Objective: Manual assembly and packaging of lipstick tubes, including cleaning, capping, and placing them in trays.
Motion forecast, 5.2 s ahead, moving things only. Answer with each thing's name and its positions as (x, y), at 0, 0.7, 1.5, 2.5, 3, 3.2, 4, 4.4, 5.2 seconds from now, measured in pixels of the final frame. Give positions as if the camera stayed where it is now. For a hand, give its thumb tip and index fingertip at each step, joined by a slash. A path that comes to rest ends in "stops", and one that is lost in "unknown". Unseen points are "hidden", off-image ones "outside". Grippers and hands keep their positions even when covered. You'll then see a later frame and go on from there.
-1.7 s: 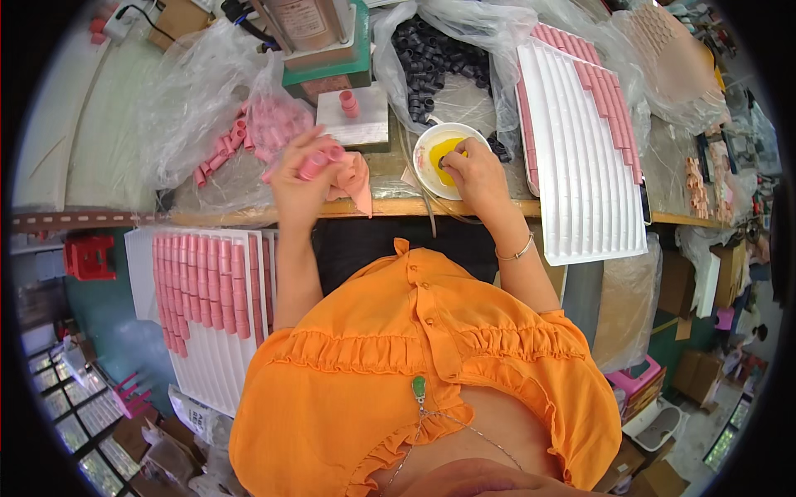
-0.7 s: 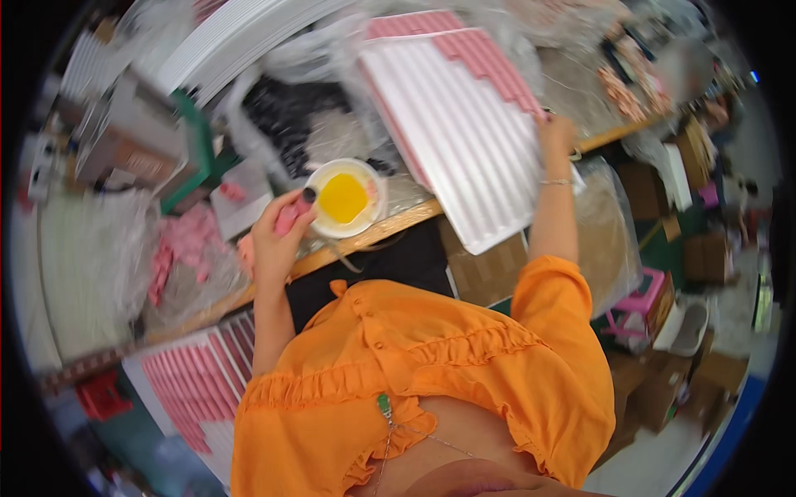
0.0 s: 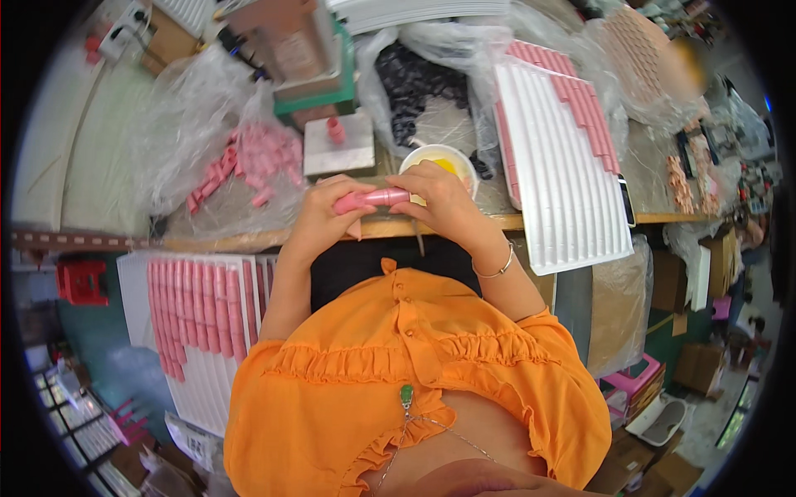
bunch of pink lipstick tubes: (324, 168) (274, 161) (275, 181) (302, 205) (374, 205) (372, 202) (406, 185) (378, 178) (321, 138)
pink lipstick tube: (336, 130) (286, 152) hidden hidden hidden hidden hidden hidden hidden
pink lipstick tube: (373, 199) (337, 130) stops
pink lipstick tube: hidden hidden hidden (318, 188) (402, 198) (397, 195) (431, 183) (399, 168) (352, 129)
black plastic insert: hidden hidden hidden (446, 112) (422, 191) (436, 179) (437, 176) (413, 166) hidden
left hand: (370, 210)/(370, 191) (297, 155)/(285, 157) (289, 177)/(274, 165) (325, 201)/(316, 177) (404, 214)/(402, 193) (401, 210)/(395, 188) (426, 195)/(421, 176) (401, 182)/(394, 165) (334, 142)/(317, 125)
right hand: (397, 210)/(393, 182) (333, 149)/(342, 122) (411, 131)/(424, 124) (449, 116)/(449, 113) (426, 193)/(422, 183) (434, 188)/(439, 182) (567, 156)/(587, 149) (605, 159)/(615, 162) (353, 147)/(363, 129)

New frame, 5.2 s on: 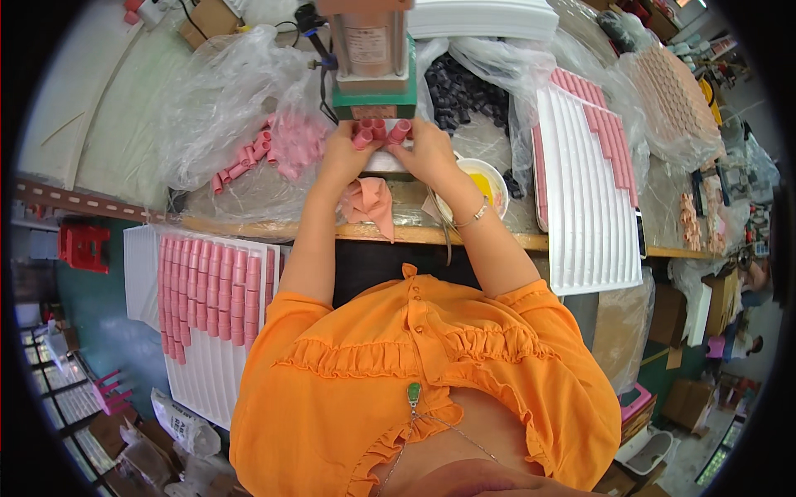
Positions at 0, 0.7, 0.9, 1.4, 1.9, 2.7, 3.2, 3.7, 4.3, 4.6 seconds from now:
bunch of pink lipstick tubes: (363, 135) (376, 213) (367, 247) (186, 357) (186, 359) hidden hidden hidden hidden hidden
pink lipstick tube: (398, 132) (380, 132) stops
pink lipstick tube: hidden hidden hidden hidden hidden hidden hidden (224, 184) (397, 201) (426, 202)
black plastic insert: hidden hidden hidden hidden hidden hidden (523, 143) (512, 183) (477, 194) (465, 195)
left hand: (376, 142)/(362, 122) (390, 223)/(376, 201) (371, 247)/(356, 227) (189, 358)/(180, 350) (190, 361)/(177, 352) (183, 364)/(176, 340) (223, 177)/(221, 172) (228, 187)/(220, 178) (398, 209)/(390, 187) (427, 214)/(425, 195)
right hand: (395, 150)/(407, 133) (392, 202)/(393, 195) (372, 211)/(388, 212) (460, 138)/(463, 149) (480, 108)/(487, 100) (496, 99)/(498, 94) (530, 145)/(529, 137) (522, 178)/(523, 172) (479, 199)/(483, 195) (466, 199)/(468, 194)

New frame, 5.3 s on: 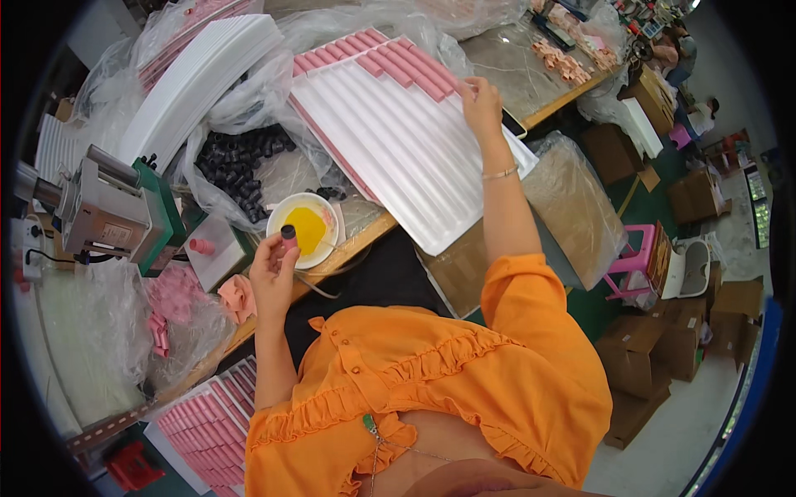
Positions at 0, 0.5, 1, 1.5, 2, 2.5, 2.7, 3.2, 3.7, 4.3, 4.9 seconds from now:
pink lipstick tube: (201, 246) (201, 246) (201, 246) (201, 246) (201, 246) (177, 291) (191, 301) (235, 296) (218, 318) (200, 341) (247, 305)
pink lipstick tube: (289, 244) (276, 261) (233, 277) (209, 316) (208, 241) (207, 241) (198, 251) stops
pink lipstick tube: hidden hidden hidden hidden hidden hidden hidden hidden (189, 322) (197, 318) (245, 274)
black plastic insert: (289, 231) (277, 251) (245, 259) (222, 304) hidden hidden hidden hidden hidden hidden hidden
pink lipstick cap: (461, 87) (444, 81) (287, 219) (228, 297) hidden hidden hidden hidden hidden hidden hidden
left hand: (295, 252)/(285, 237) (284, 267)/(275, 255) (245, 281)/(236, 267) (219, 313)/(212, 300) (214, 261)/(192, 251) (190, 290)/(179, 281) (203, 305)/(188, 288) (248, 295)/(219, 284) (195, 314)/(188, 325) (208, 317)/(192, 319) (233, 277)/(238, 271)
right hand: (455, 86)/(464, 80) (438, 73)/(450, 80) (295, 219)/(296, 200) (235, 302)/(224, 290) (222, 256)/(218, 237) (219, 257)/(216, 239) (231, 264)/(222, 247) (241, 281)/(244, 271) (261, 161)/(269, 156) (279, 175)/(281, 169) (300, 242)/(301, 238)

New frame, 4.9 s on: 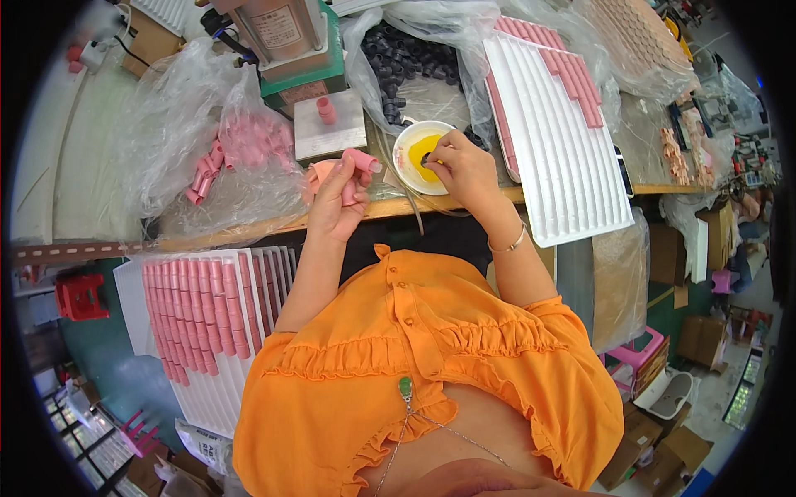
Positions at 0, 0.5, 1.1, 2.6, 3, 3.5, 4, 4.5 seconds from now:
pink lipstick tube: (348, 191) (345, 191) (317, 200) hidden hidden hidden hidden hidden
pink lipstick tube: (326, 111) (326, 111) (326, 111) (290, 124) (358, 173) hidden hidden hidden
pink lipstick tube: (362, 162) (343, 154) (321, 163) (329, 109) (322, 111) stops
bunch of pink lipstick tubes: hidden hidden hidden (281, 138) (338, 174) (205, 172) (207, 174) (316, 142)
black plastic insert: (428, 160) (361, 147) (342, 160) hidden hidden hidden hidden hidden
black plastic insert: hidden hidden hidden hidden hidden hidden (414, 94) (443, 91)
left hand: (347, 156)/(353, 155) (333, 156)/(337, 155) (312, 164)/(320, 163) (302, 133)/(286, 127) (365, 190)/(344, 172) (217, 187)/(206, 170) (219, 186)/(207, 167) (347, 156)/(336, 129)
right hand: (431, 164)/(435, 162) (370, 166)/(377, 125) (367, 165)/(372, 142) (331, 124)/(337, 109) (364, 170)/(362, 159) (424, 109)/(425, 105) (417, 104)/(415, 91) (446, 89)/(449, 82)

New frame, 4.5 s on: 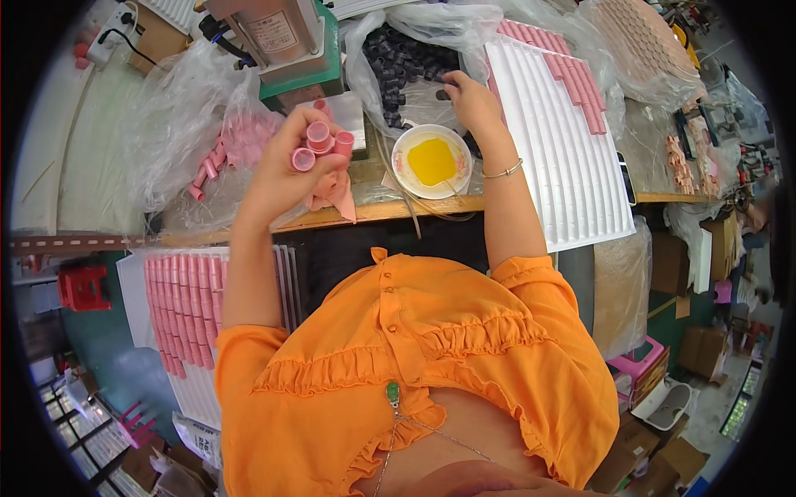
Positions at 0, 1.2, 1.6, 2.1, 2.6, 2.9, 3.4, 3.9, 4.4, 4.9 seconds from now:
pink lipstick tube: (322, 108) (322, 108) (322, 108) (322, 108) (322, 108) (322, 108) (322, 108) (322, 108) (292, 142) hidden
bunch of pink lipstick tubes: (312, 147) (327, 165) (350, 181) (334, 181) (308, 181) (309, 169) (302, 164) (306, 149) (281, 155) (328, 223)
pink lipstick tube: (342, 144) (361, 157) (373, 160) (343, 155) (340, 168) (340, 154) (332, 146) (357, 130) (319, 116) (319, 116)
black plastic insert: (444, 94) (407, 164) (394, 160) (360, 152) (362, 177) (362, 163) (354, 154) hidden hidden hidden
pink lipstick cap: hidden hidden hidden (395, 177) (377, 181) (368, 175) (357, 163) hidden hidden hidden
left hand: (343, 160)/(331, 134) (358, 162)/(349, 155) (367, 164)/(370, 160) (339, 160)/(344, 155) (343, 175)/(320, 166) (348, 163)/(326, 156) (340, 155)/(317, 147) (336, 146)/(313, 129) (308, 154)/(283, 143) (333, 219)/(311, 204)
right hand: (447, 93)/(450, 85) (418, 167)/(417, 167) (401, 172)/(404, 160) (407, 145)/(396, 139) (369, 195)/(369, 126) (362, 188)/(362, 149) (352, 176)/(356, 150) (357, 149)/(361, 125) (338, 138)/(341, 104) (345, 191)/(344, 182)

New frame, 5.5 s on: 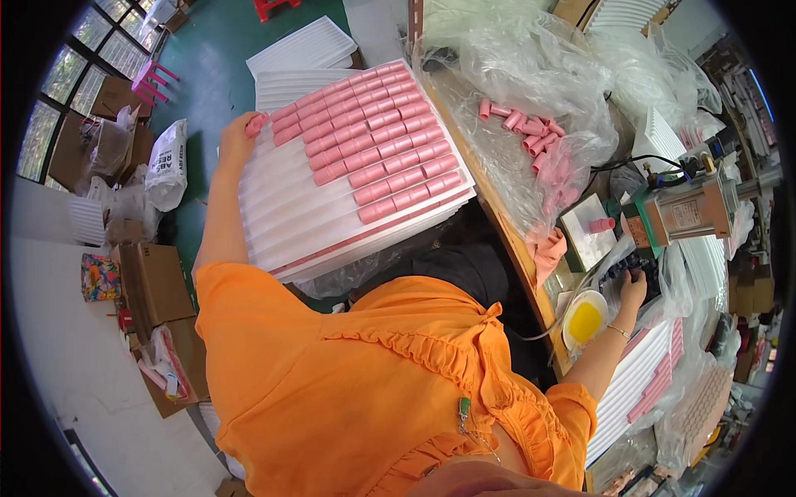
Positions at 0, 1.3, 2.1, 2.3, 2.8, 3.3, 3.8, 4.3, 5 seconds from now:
pink lipstick tube: (601, 225) (601, 225) (601, 225) (601, 225) (601, 225) (601, 225) (601, 225) (594, 211) (580, 279)
pink lipstick tube: hidden hidden (610, 316) (614, 326) (605, 300) (601, 280) (596, 275) (601, 230) (612, 234)
black plastic insert: hidden (599, 329) (612, 331) (614, 342) (601, 312) (600, 293) hidden hidden hidden
pink lipstick cap: hidden hidden hidden hidden hidden (637, 401) (602, 295) hidden hidden
left hand: (260, 127)/(258, 113) (505, 116)/(505, 110) (606, 312)/(607, 312) (609, 324)/(611, 320) (601, 295)/(601, 300) (598, 278)/(601, 276) (591, 279)/(594, 264) (586, 215)/(596, 199) (570, 291)/(591, 262)
right hand: (628, 271)/(632, 274) (598, 337)/(601, 337) (610, 344)/(617, 345) (611, 357)/(619, 356) (637, 393)/(639, 407) (638, 400)/(638, 410) (589, 300)/(619, 288) (586, 229)/(606, 232) (586, 280)/(589, 284)

